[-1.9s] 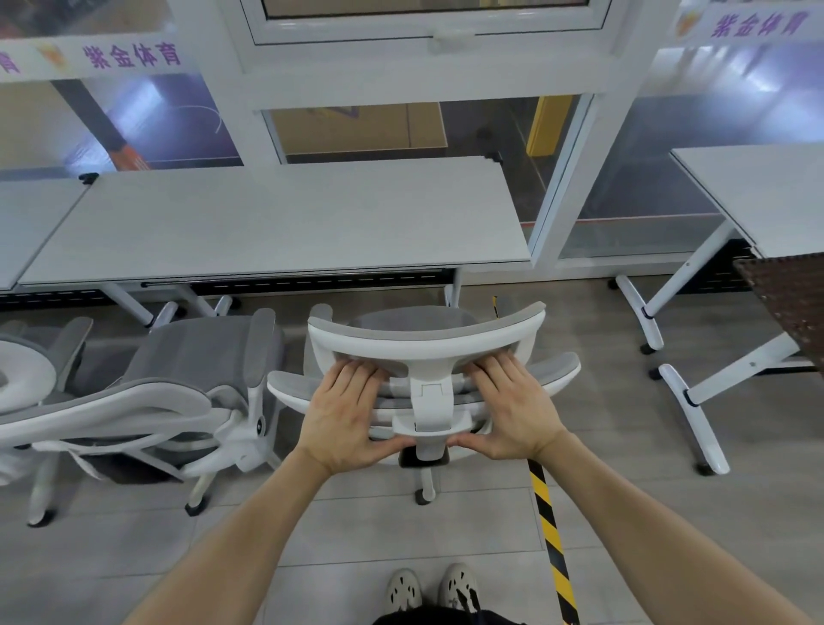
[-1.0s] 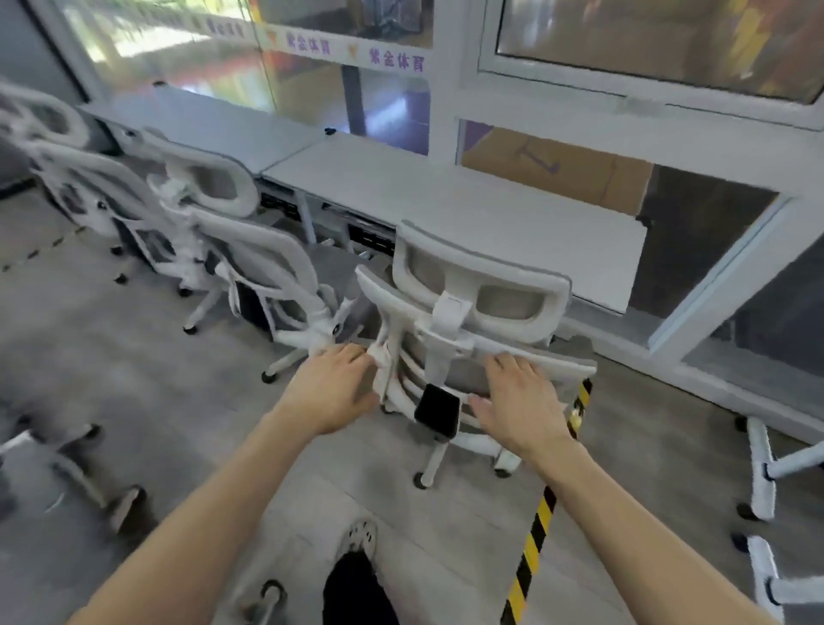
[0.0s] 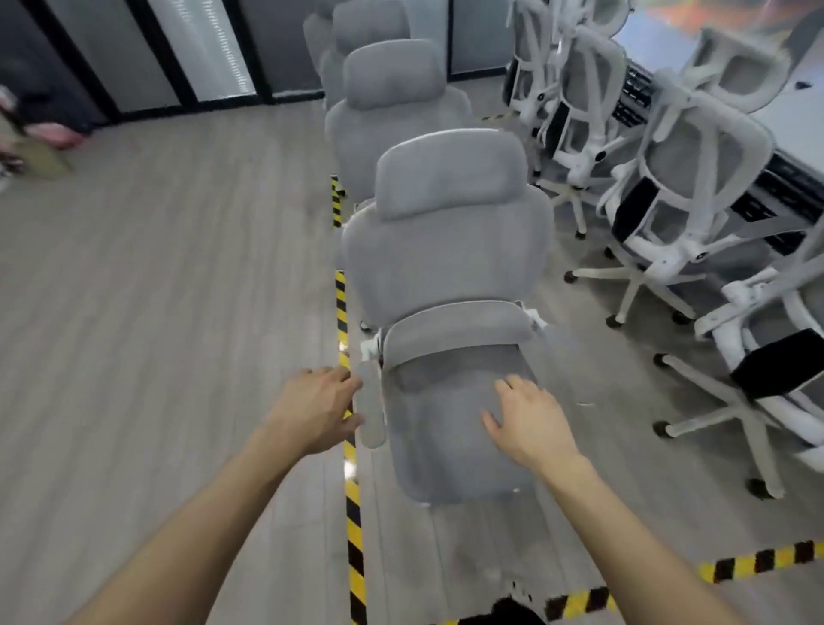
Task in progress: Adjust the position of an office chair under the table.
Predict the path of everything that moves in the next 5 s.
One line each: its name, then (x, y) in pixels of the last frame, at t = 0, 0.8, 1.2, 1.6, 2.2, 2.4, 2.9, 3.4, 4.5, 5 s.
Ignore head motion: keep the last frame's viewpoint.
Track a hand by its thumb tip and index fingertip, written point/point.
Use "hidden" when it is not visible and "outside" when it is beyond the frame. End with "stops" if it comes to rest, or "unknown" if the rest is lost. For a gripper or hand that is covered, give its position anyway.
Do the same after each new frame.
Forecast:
white-framed gray mesh office chair: (453, 329) (463, 315) (468, 325) (444, 348) (433, 374) (433, 384) (452, 427) (465, 437) (481, 454) (474, 453)
left hand: (369, 410)/(359, 384) (284, 236)/(287, 229) (302, 196)/(310, 190) (333, 203)/(351, 193) (343, 249)/(386, 231) (341, 261)/(390, 247) (346, 327)/(395, 297) (357, 349)/(402, 311) (356, 359)/(403, 322) (350, 333)/(389, 318)
right hand: (482, 406)/(498, 398) (327, 230)/(360, 240) (364, 231)/(362, 231) (332, 275)/(333, 290) (325, 281)/(363, 295) (324, 295)/(369, 312) (345, 365)/(400, 374) (356, 383)/(416, 391) (357, 393)/(418, 403) (342, 366)/(366, 377)

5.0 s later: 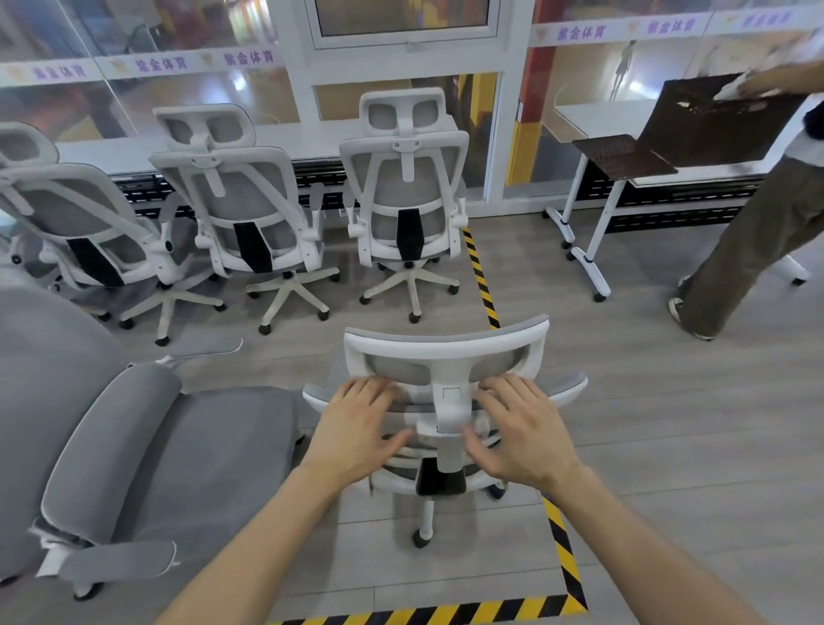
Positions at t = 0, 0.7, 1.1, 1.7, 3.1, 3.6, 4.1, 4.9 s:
white-framed gray mesh office chair: (116, 451) (116, 451) (116, 451) (109, 423) (140, 391) (148, 380) (165, 398) (172, 425)
left hand: (414, 426)/(397, 391) (29, 518)/(33, 486) outside outside outside outside (1, 402)/outside (12, 444)/(11, 395)
right hand: (465, 421)/(476, 399) (109, 505)/(137, 478) outside outside (71, 404)/(79, 390) outside/(58, 339) (12, 408)/(70, 351) (36, 448)/(81, 382)

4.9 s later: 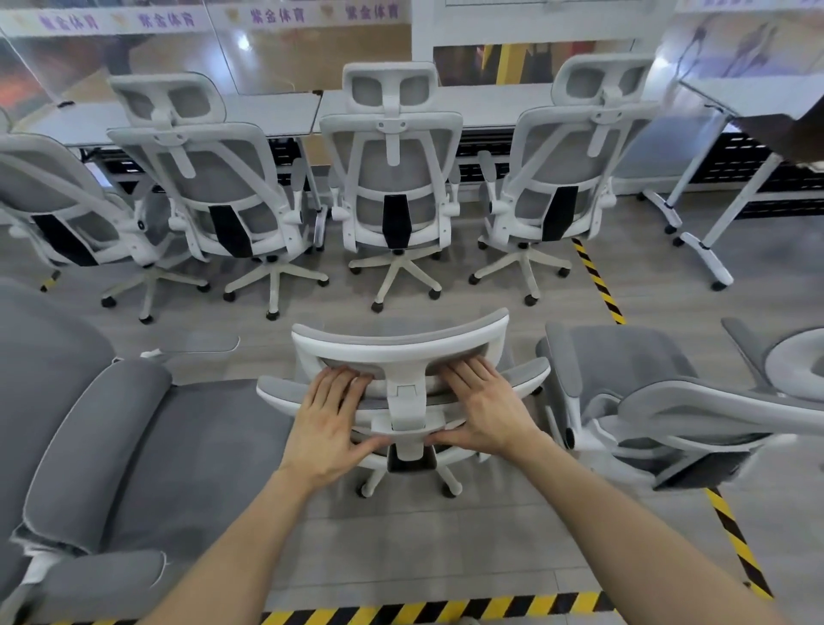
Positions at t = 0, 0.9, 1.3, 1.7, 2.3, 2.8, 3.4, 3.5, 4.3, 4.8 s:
white-framed gray mesh office chair: (406, 406) (409, 427) (410, 429) (412, 424) (423, 418) (433, 423) stops
left hand: (390, 429)/(364, 375) (389, 460)/(359, 405) (390, 463)/(362, 406) (394, 463)/(367, 404) (366, 474)/(365, 430) (221, 585)/(237, 537) outside outside outside outside
right hand: (423, 434)/(438, 365) (423, 467)/(447, 393) (426, 471)/(449, 396) (429, 470)/(452, 397) (442, 476)/(461, 438) outside outside outside outside outside

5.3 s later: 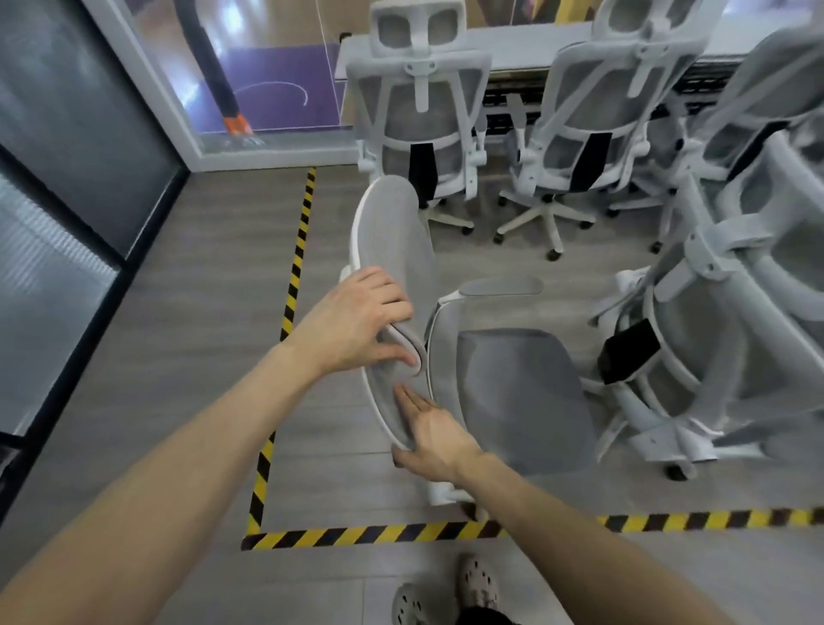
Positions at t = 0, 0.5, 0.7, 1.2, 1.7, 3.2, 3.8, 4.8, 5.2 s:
white-framed gray mesh office chair: (715, 335) (715, 335) (715, 335) (715, 335) (715, 335) (724, 308) (698, 267) (783, 309) (806, 311)
white-framed gray mesh office chair: (438, 361) (425, 335) (422, 322) (395, 290) (388, 290) stops
left hand: (421, 357)/(397, 322) (382, 305)/(370, 274) (372, 285)/(356, 261) (336, 240)/(325, 213) (402, 257)/(402, 245) (696, 248)/(728, 205) (727, 254)/(699, 207) outside/(791, 270) outside/(804, 278)
right hand: (393, 445)/(402, 380) (364, 392)/(374, 334) (360, 374)/(369, 319) (339, 323)/(345, 279) (444, 339)/(453, 328) (721, 296)/(760, 273) (776, 268)/(788, 226) outside outside

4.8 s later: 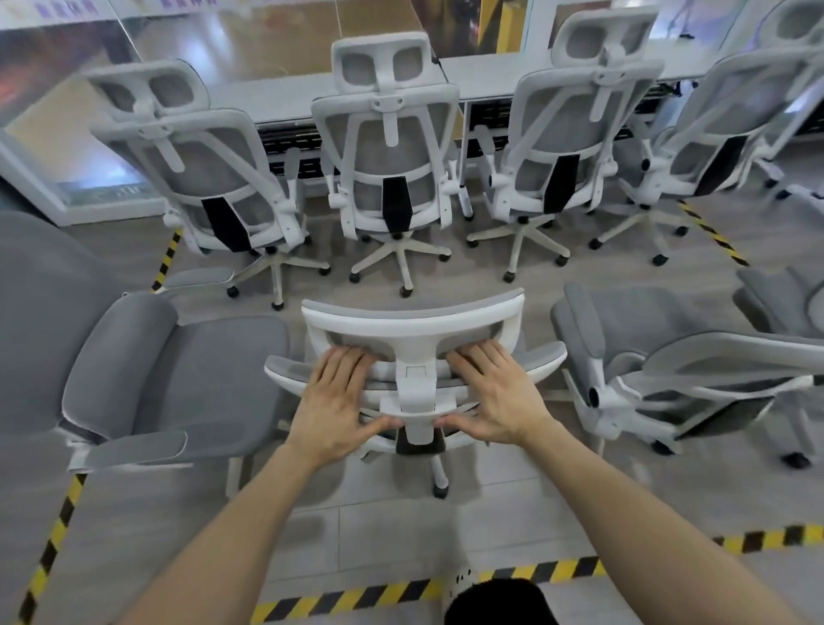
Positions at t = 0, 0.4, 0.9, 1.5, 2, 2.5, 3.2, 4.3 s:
white-framed gray mesh office chair: (416, 387) (429, 390) (452, 392) (441, 402) (443, 403) (442, 404) (452, 401) (478, 403)
left hand: (402, 414)/(370, 356) (424, 421)/(384, 364) (461, 419)/(416, 361) (454, 433)/(409, 373) (456, 439)/(411, 379) (456, 439)/(412, 379) (468, 436)/(432, 375) (41, 581)/(71, 531)
right hand: (434, 414)/(454, 354) (458, 417)/(472, 358) (495, 415)/(506, 354) (490, 428)/(503, 365) (494, 435)/(506, 371) (495, 437)/(508, 371) (505, 433)/(516, 361) outside/(159, 606)

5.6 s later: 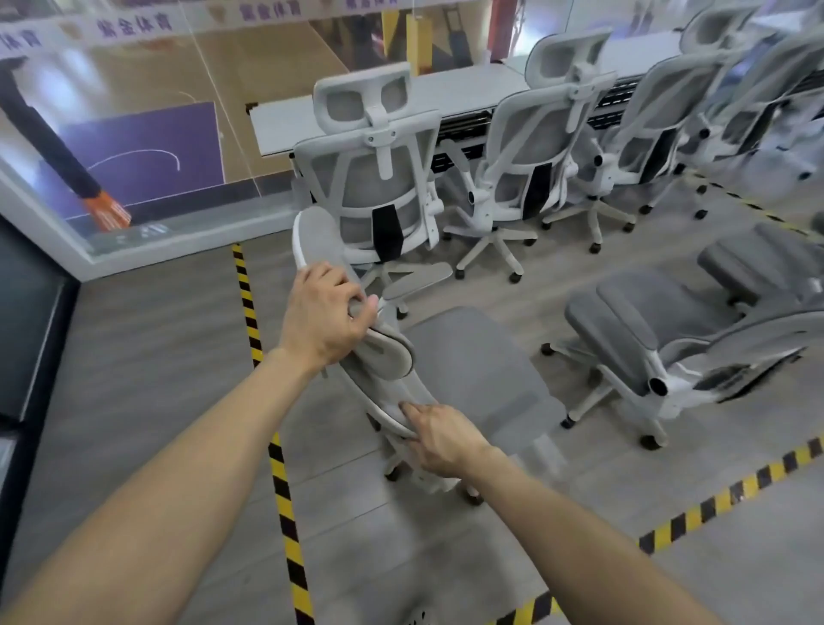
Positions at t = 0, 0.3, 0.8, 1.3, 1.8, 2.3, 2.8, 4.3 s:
white-framed gray mesh office chair: (412, 374) (423, 382) (465, 392) (469, 391) (479, 402) (499, 422) (516, 441) (516, 436)
left hand: (371, 293)/(357, 307) (466, 341)/(441, 335) (516, 446)/(486, 388) (538, 421)/(487, 362) (589, 424)/(526, 382) (610, 459)/(552, 410) (644, 490)/(580, 445) (646, 500)/(576, 443)
right hand: (409, 438)/(409, 415) (522, 430)/(517, 418) (582, 396)/(596, 357) (575, 402)/(561, 328) (606, 409)/(586, 347) (637, 441)/(620, 374) (672, 469)/(644, 395) (678, 482)/(650, 405)

